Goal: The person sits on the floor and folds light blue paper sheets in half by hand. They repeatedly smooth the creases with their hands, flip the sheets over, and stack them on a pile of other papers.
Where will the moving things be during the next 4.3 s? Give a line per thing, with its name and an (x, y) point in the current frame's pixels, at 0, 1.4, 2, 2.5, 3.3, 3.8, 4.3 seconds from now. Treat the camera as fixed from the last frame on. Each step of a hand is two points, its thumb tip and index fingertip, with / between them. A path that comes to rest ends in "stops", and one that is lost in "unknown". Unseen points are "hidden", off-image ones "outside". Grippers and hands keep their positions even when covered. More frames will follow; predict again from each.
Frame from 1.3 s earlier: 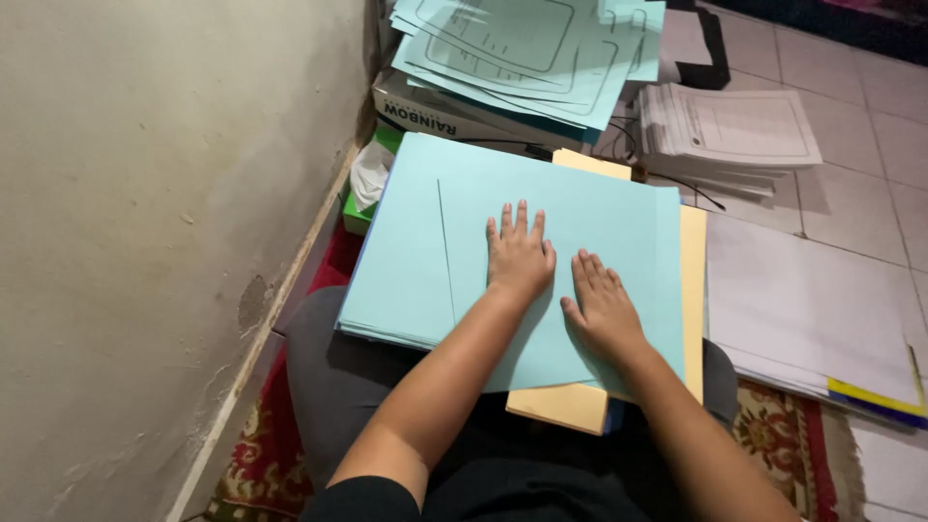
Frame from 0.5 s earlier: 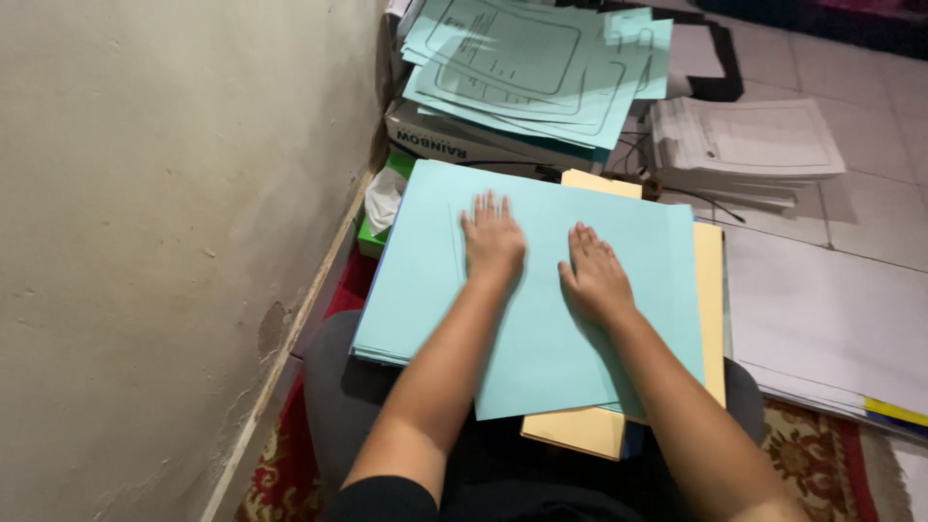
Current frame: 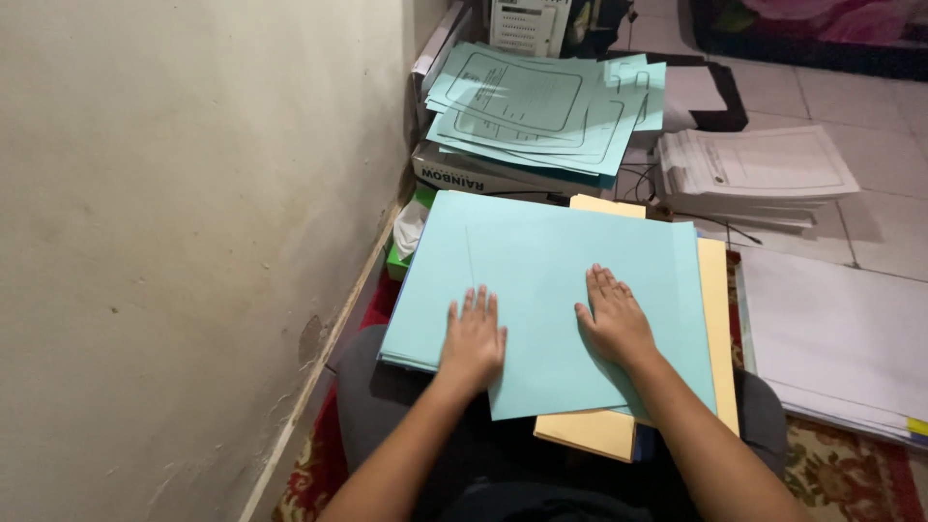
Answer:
left hand: (504, 330)/(491, 297) (508, 263)/(489, 240) (516, 364)/(491, 327) (521, 247)/(492, 227) (493, 254)/(476, 232) (508, 368)/(487, 331) (509, 308)/(496, 279)
right hand: (575, 304)/(588, 274) (578, 271)/(584, 246) (606, 362)/(608, 325) (564, 259)/(577, 236) (568, 256)/(581, 233) (585, 366)/(597, 328) (546, 350)/(564, 312)

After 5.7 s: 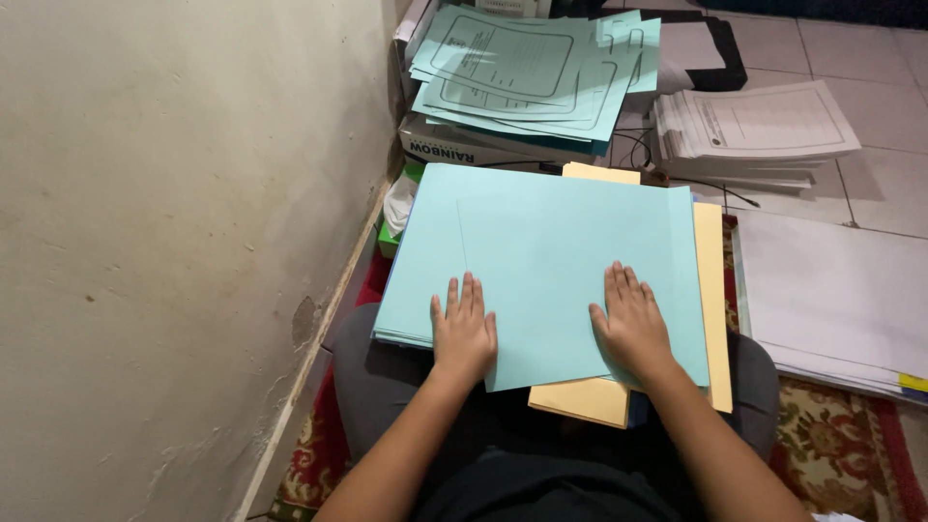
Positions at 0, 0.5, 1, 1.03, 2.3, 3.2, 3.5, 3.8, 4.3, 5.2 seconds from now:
light blue printed paper sheet: (545, 289) (539, 289) (543, 285) (544, 287) (571, 215) (553, 255) (578, 215) (554, 126) (522, 64) (522, 64)
left hand: (491, 316)/(476, 283) (483, 238)/(468, 216) (483, 219)/(470, 198) (486, 223)/(473, 199) (529, 381)/(536, 331) (531, 309)/(532, 310) (543, 320)/(528, 274) (538, 307)/(532, 267) (534, 302)/(530, 268) (436, 280)/(412, 260)
right hand: (591, 305)/(608, 273) (595, 325)/(613, 293) (597, 323)/(619, 301) (597, 322)/(619, 300) (639, 294)/(620, 266) (636, 334)/(617, 333) (617, 299)/(620, 300) (590, 203)/(599, 197) (594, 224)/(597, 214) (651, 319)/(692, 304)

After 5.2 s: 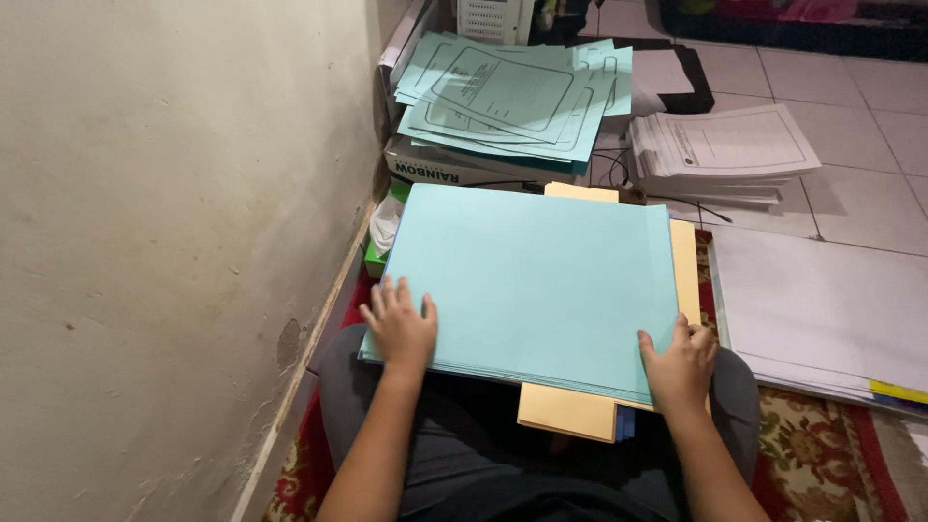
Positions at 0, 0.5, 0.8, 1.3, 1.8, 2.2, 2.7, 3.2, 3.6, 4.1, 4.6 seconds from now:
light blue paper sheet: (532, 286) (536, 289) (536, 287) (533, 285) (534, 284) (529, 280) (532, 279) (501, 273) (486, 282) (471, 291) (468, 292)
left hand: (427, 300)/(403, 280) (409, 296)/(387, 288) (403, 296)/(383, 287) (402, 299)/(380, 286) (396, 298)/(381, 288) (395, 297)/(383, 290) (390, 298)/(381, 291) (355, 311)/(355, 310) (442, 295)/(433, 273) (574, 295)/(585, 263) (577, 283)/(583, 259)
right hand: (641, 334)/(680, 319) (651, 342)/(682, 323) (650, 344)/(681, 327) (667, 336)/(677, 323) (671, 332)/(674, 329) (664, 335)/(671, 316) (674, 331)/(678, 328) (636, 329)/(642, 278) (619, 345)/(613, 288) (597, 363)/(591, 329) (577, 337)/(578, 302)

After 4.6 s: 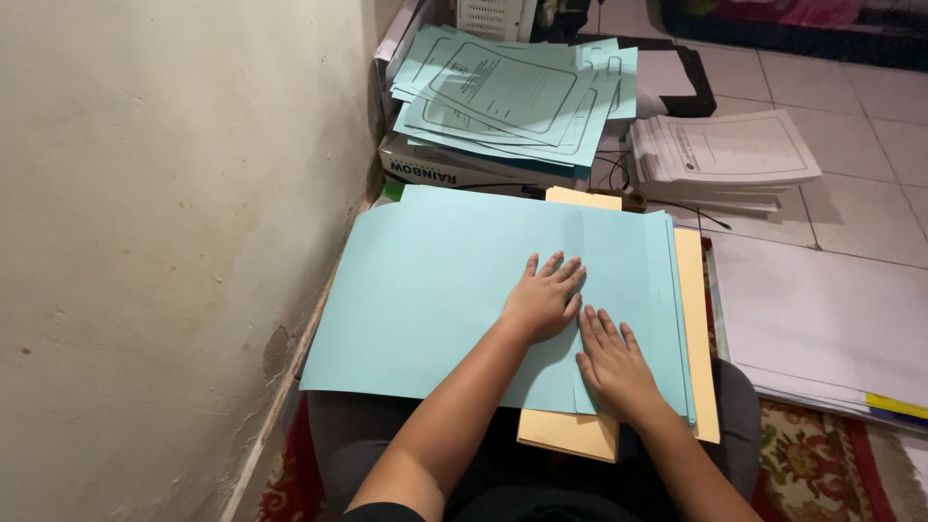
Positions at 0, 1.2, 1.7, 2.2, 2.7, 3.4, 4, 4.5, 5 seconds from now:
left hand: (578, 297)/(584, 271) (566, 288)/(565, 259) (563, 283)/(557, 252) (554, 280)/(549, 251) (547, 279)/(547, 252) (584, 305)/(594, 275) (579, 246)/(572, 217) (563, 299)/(564, 271) (563, 296)/(560, 265)
right hand: (577, 353)/(578, 315) (574, 329)/(579, 297) (572, 253)/(572, 226) (575, 328)/(578, 294) (564, 231)/(568, 206) (574, 377)/(579, 336) (576, 373)/(581, 328) (580, 326)/(578, 289) (568, 240)/(567, 212)

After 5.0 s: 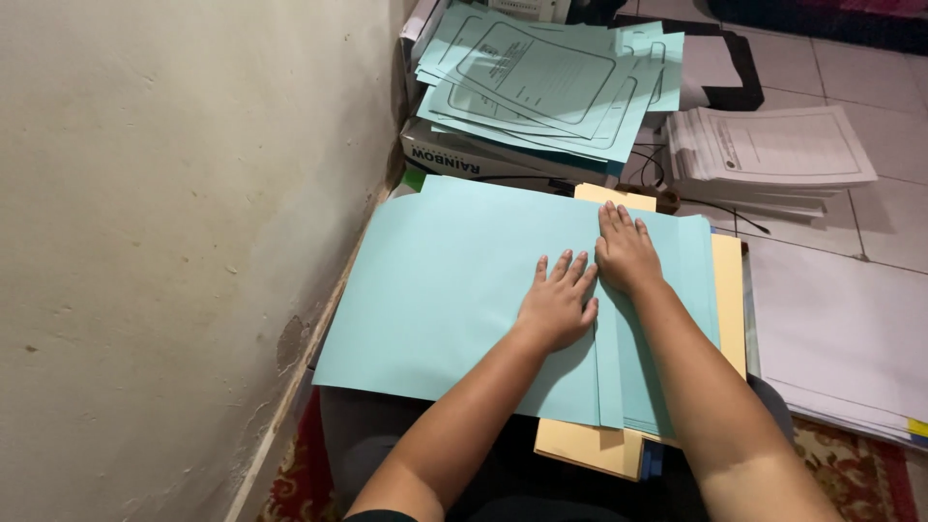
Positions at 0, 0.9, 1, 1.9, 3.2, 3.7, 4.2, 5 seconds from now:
light blue paper sheet: (478, 303) (483, 296) (481, 293) (480, 298) (482, 292) (494, 301) (488, 301) (613, 302)
left hand: (595, 303)/(593, 268) (613, 265)/(614, 237) (615, 252)/(614, 221) (592, 279)/(592, 249) (618, 239)/(615, 209) (626, 384)/(639, 350) (625, 425)/(624, 405) (598, 367)/(610, 363)
right hand: (601, 240)/(601, 209) (606, 384)/(607, 336) (607, 382)/(612, 334) (602, 289)/(610, 259) (602, 377)/(614, 331) (654, 377)/(638, 371) (660, 369)/(639, 368) (764, 314)/(757, 264)

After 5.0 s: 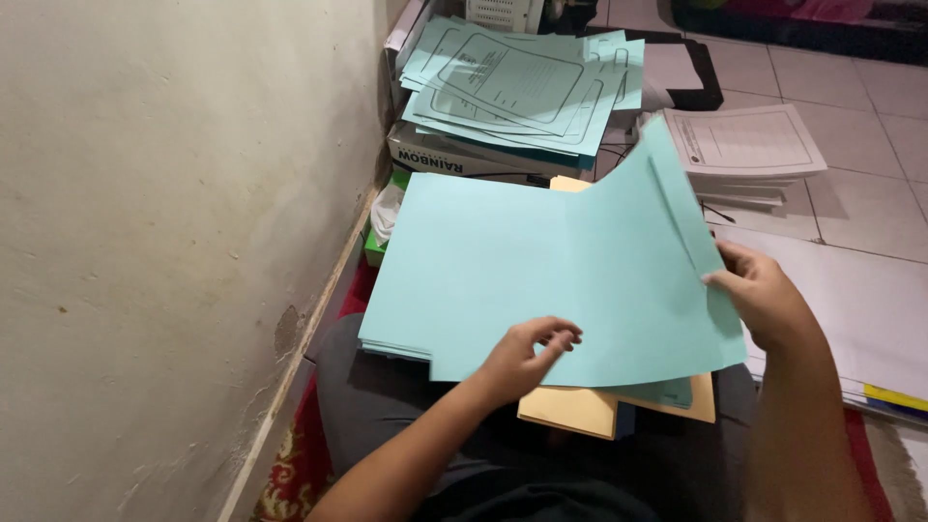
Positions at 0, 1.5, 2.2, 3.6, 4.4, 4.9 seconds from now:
light blue paper sheet: (583, 284) (529, 307) stops
left hand: (567, 338)/(579, 336) (567, 277)/(563, 250) (551, 270)/(550, 244) (488, 232)/(473, 208) (490, 311)/(470, 280) (495, 234)/(466, 213)
right hand: (714, 285)/(707, 243) (566, 344)/(585, 309) (559, 291)/(564, 258) (544, 281)/(554, 250) (556, 295)/(568, 262) (530, 253)/(538, 223)

